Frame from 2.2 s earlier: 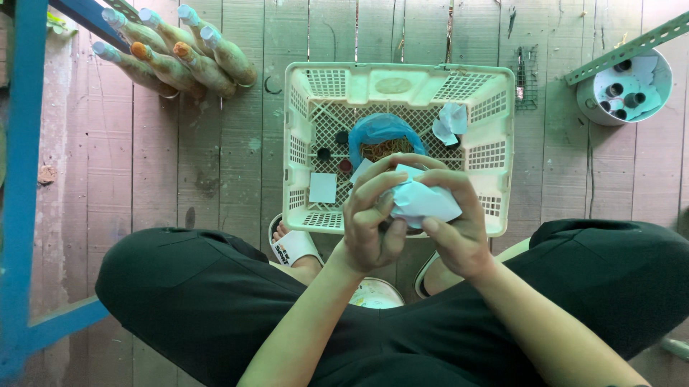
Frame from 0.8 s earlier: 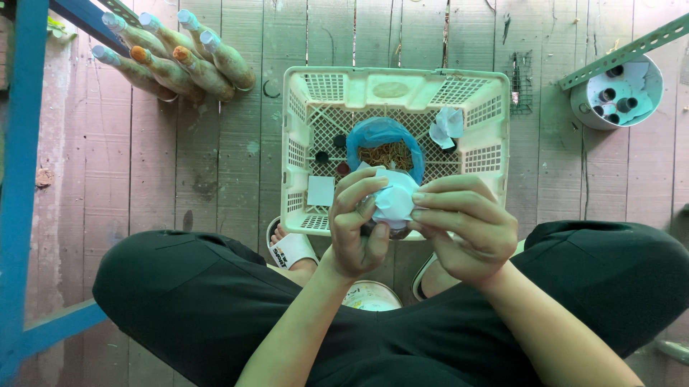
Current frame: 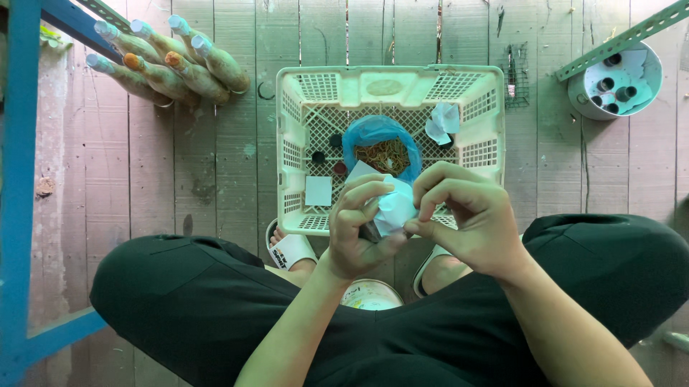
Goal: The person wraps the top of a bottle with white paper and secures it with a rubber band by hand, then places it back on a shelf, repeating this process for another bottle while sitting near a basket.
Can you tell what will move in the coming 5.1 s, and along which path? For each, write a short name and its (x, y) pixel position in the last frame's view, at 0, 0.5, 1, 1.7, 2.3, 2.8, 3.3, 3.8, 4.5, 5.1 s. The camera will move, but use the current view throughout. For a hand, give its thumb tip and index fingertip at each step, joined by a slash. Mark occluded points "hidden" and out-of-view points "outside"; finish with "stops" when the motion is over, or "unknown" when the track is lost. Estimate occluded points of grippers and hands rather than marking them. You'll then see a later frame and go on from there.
glass bottle: (375, 227) (360, 228) (356, 231) (350, 226) (356, 235) (355, 237) (358, 235) (355, 228) (364, 243) (357, 249)
white paper sheet: (394, 209) (391, 212) (384, 211) (376, 205) (382, 221) (389, 227) (390, 224) (382, 215) (396, 233) (387, 234)
left hand: (406, 236)/(381, 205) (392, 235)/(370, 211) (382, 234)/(366, 211) (385, 232)/(361, 208) (391, 241)/(370, 218) (393, 251)/(372, 221) (396, 247)/(374, 222) (389, 234)/(367, 209) (402, 253)/(386, 215) (406, 258)/(380, 218)
right hand: (402, 225)/(421, 223) (417, 225)/(418, 234) (412, 224)/(404, 231) (396, 226)/(395, 229) (390, 236)/(394, 217) (417, 236)/(406, 223) (405, 231)/(414, 225) (396, 233)/(399, 214) (403, 255)/(414, 224) (410, 247)/(392, 207)

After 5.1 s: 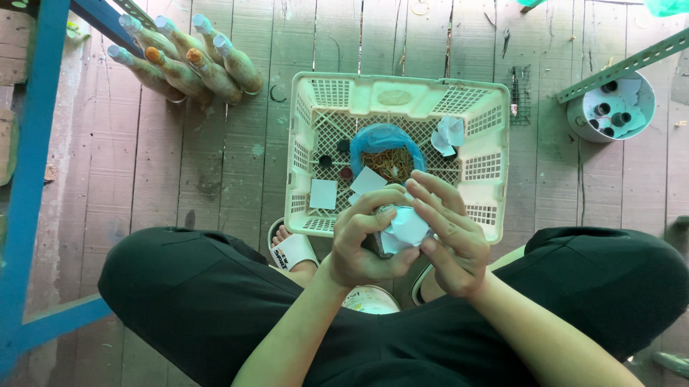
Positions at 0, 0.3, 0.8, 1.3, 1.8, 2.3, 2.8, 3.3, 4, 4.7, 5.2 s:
glass bottle: (377, 241) (374, 231) (370, 232) (377, 236) (370, 235) (376, 238) (376, 232) stops
white paper sheet: (407, 228) (406, 220) (405, 225) (410, 230) (403, 226) (407, 231) (403, 220) (400, 220) (399, 217) (402, 216) (405, 219)
left hand: (424, 251)/(402, 211) (415, 241)/(392, 208) (409, 248)/(391, 213) (424, 255)/(401, 218) (415, 250)/(394, 214) (421, 254)/(402, 220) (411, 239)/(393, 209) (414, 240)/(389, 212) (406, 232)/(384, 212) (409, 232)/(388, 211) (415, 235)/(391, 216)
right hand: (428, 241)/(412, 202) (419, 238)/(411, 198) (425, 240)/(417, 203) (423, 243)/(431, 225) (426, 228)/(425, 220) (424, 229)/(426, 224) (413, 239)/(416, 216) (418, 236)/(417, 222) (417, 237)/(416, 217) (411, 238)/(421, 217) (418, 233)/(426, 222)

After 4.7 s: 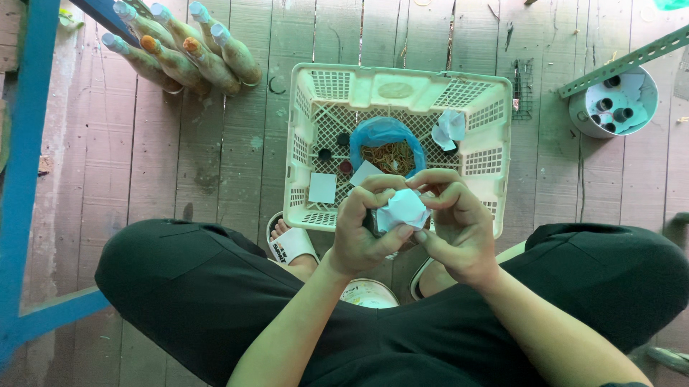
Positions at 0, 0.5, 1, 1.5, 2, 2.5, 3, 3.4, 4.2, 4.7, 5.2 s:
glass bottle: (372, 220) (377, 223) (379, 232) (376, 226) (375, 227) (364, 225) (361, 242) (366, 259) (360, 237) (340, 204) (329, 183)
white paper sheet: (404, 211) (407, 213) (412, 226) (406, 217) (405, 221) (393, 220) (396, 242) (402, 256) (392, 231) (368, 197) (355, 176)
left hand: (411, 227)/(389, 205) (417, 230)/(392, 210) (425, 250)/(400, 221) (419, 238)/(393, 214) (425, 248)/(398, 208) (414, 239)/(381, 210) (417, 263)/(386, 235) (423, 277)/(393, 249) (416, 255)/(380, 226) (393, 213)/(358, 189) (381, 188)/(344, 171)
right hand: (413, 232)/(423, 212) (419, 228)/(428, 216) (421, 246)/(436, 230) (415, 237)/(427, 221) (425, 223)/(429, 219) (417, 236)/(419, 217) (409, 260)/(422, 239) (415, 269)/(421, 265) (412, 244)/(412, 230) (402, 195)/(396, 191) (389, 158)/(384, 154)

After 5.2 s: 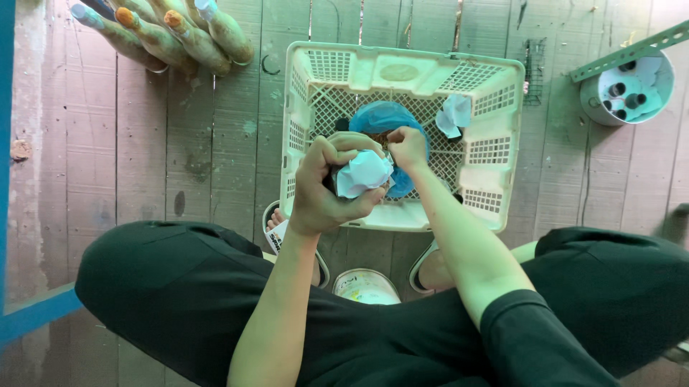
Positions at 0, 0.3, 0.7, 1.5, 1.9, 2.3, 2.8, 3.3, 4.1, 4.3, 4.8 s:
glass bottle: (336, 181) (331, 154) (336, 145) (355, 159) (371, 161) (377, 174) (390, 184) (404, 184) (401, 176) stops
white paper sheet: (364, 173) (355, 145) (357, 135) (372, 142) (386, 142) (394, 156) (416, 173) (428, 180) (420, 176) (422, 173) (425, 168)
yellow rubber band: hidden hidden hidden (393, 142) (424, 127) (453, 129) (466, 154) (470, 151) (432, 162) (437, 152) (422, 174)
left hand: (392, 187)/(352, 168) (375, 159)/(344, 139) (376, 148)/(348, 130) (389, 156)/(363, 136) (399, 159)/(374, 136) (410, 177)/(385, 145) (434, 199)/(408, 166) (440, 205)/(422, 172) (432, 194)/(416, 164) (430, 192)/(415, 161) (424, 193)/(413, 151)
right hand: (391, 143)/(387, 138) (379, 144)/(378, 143) (379, 138)/(381, 140) (389, 134)/(392, 139) (419, 121)/(427, 118) (443, 134)/(458, 130) (446, 160)/(475, 153) (461, 150)/(466, 145) (428, 166)/(437, 172) (431, 154)/(431, 141) (418, 198)/(424, 143)

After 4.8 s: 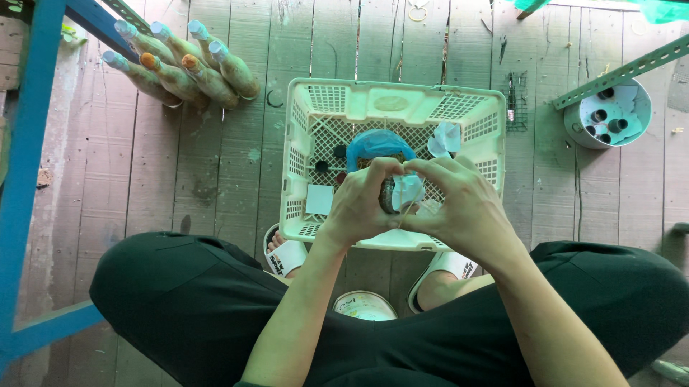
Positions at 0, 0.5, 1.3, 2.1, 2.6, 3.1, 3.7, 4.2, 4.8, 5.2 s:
glass bottle: (388, 195) (360, 181) (353, 179) (347, 174) (339, 172) (328, 178) (348, 197) (351, 200) stops
white paper sheet: (408, 190) (382, 170) (375, 163) (370, 155) (359, 153) (344, 155) (369, 179) (375, 183) (374, 185) (381, 184)
yellow rubber band: (403, 195) (396, 172) (377, 204) (385, 215) (369, 211) (384, 184) (422, 198) (402, 193) (395, 190) (415, 207)
left hand: (409, 214)/(396, 175) (400, 182)/(368, 164) (391, 173)/(355, 162) (383, 166)/(348, 155) (375, 164)/(337, 154) (364, 160)/(322, 166) (406, 178)/(349, 182) (414, 187)/(359, 181) (405, 178)/(363, 168) (406, 192)/(365, 167)
right hand: (399, 217)/(403, 167) (408, 194)/(410, 183) (382, 261)/(397, 247) (375, 304)/(421, 306) (376, 293)/(386, 290) (453, 218)/(435, 205) (397, 204)/(445, 146) (359, 200)/(406, 162) (356, 203)/(389, 168) (363, 240)/(423, 168)

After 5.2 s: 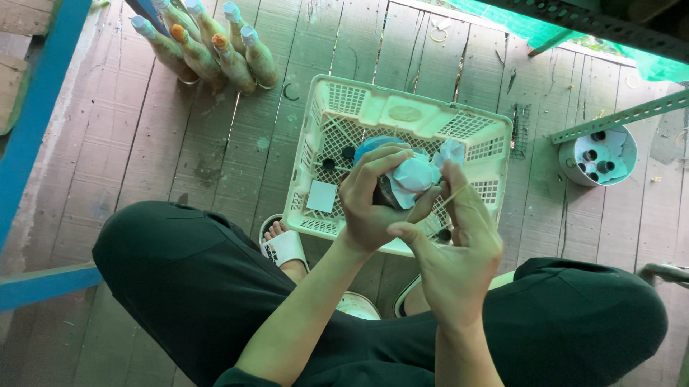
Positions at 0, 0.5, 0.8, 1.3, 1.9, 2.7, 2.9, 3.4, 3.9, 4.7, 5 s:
glass bottle: (386, 190) (387, 191) (388, 189) (394, 192) (413, 201) (392, 193) (403, 199) (412, 216) (413, 221) (414, 215) (412, 215)
white paper sheet: (415, 176) (413, 177) (413, 175) (422, 178) (435, 189) (418, 175) (430, 184) (433, 208) (433, 213) (436, 215) (442, 216)
yellow rubber band: (444, 202) (449, 216) (462, 223) (474, 227) (455, 176) (456, 203) (449, 197) (433, 188) (438, 186) (434, 177) (437, 180)
left hand: (436, 187)/(403, 158) (447, 213)/(401, 157) (446, 218)/(401, 156) (434, 205)/(410, 161) (417, 194)/(427, 176) (390, 173)/(406, 159) (404, 181)/(421, 166) (412, 213)/(410, 203) (413, 209)/(431, 201) (410, 213)/(423, 206) (413, 212)/(445, 209)
right hand: (389, 228)/(456, 166) (408, 253)/(443, 201) (424, 256)/(452, 212) (450, 241)/(493, 173) (421, 192)/(450, 151) (392, 222)/(467, 157) (397, 211)/(464, 153) (408, 210)/(418, 178) (435, 211)/(426, 193) (425, 195)/(434, 179) (429, 193)/(433, 180)

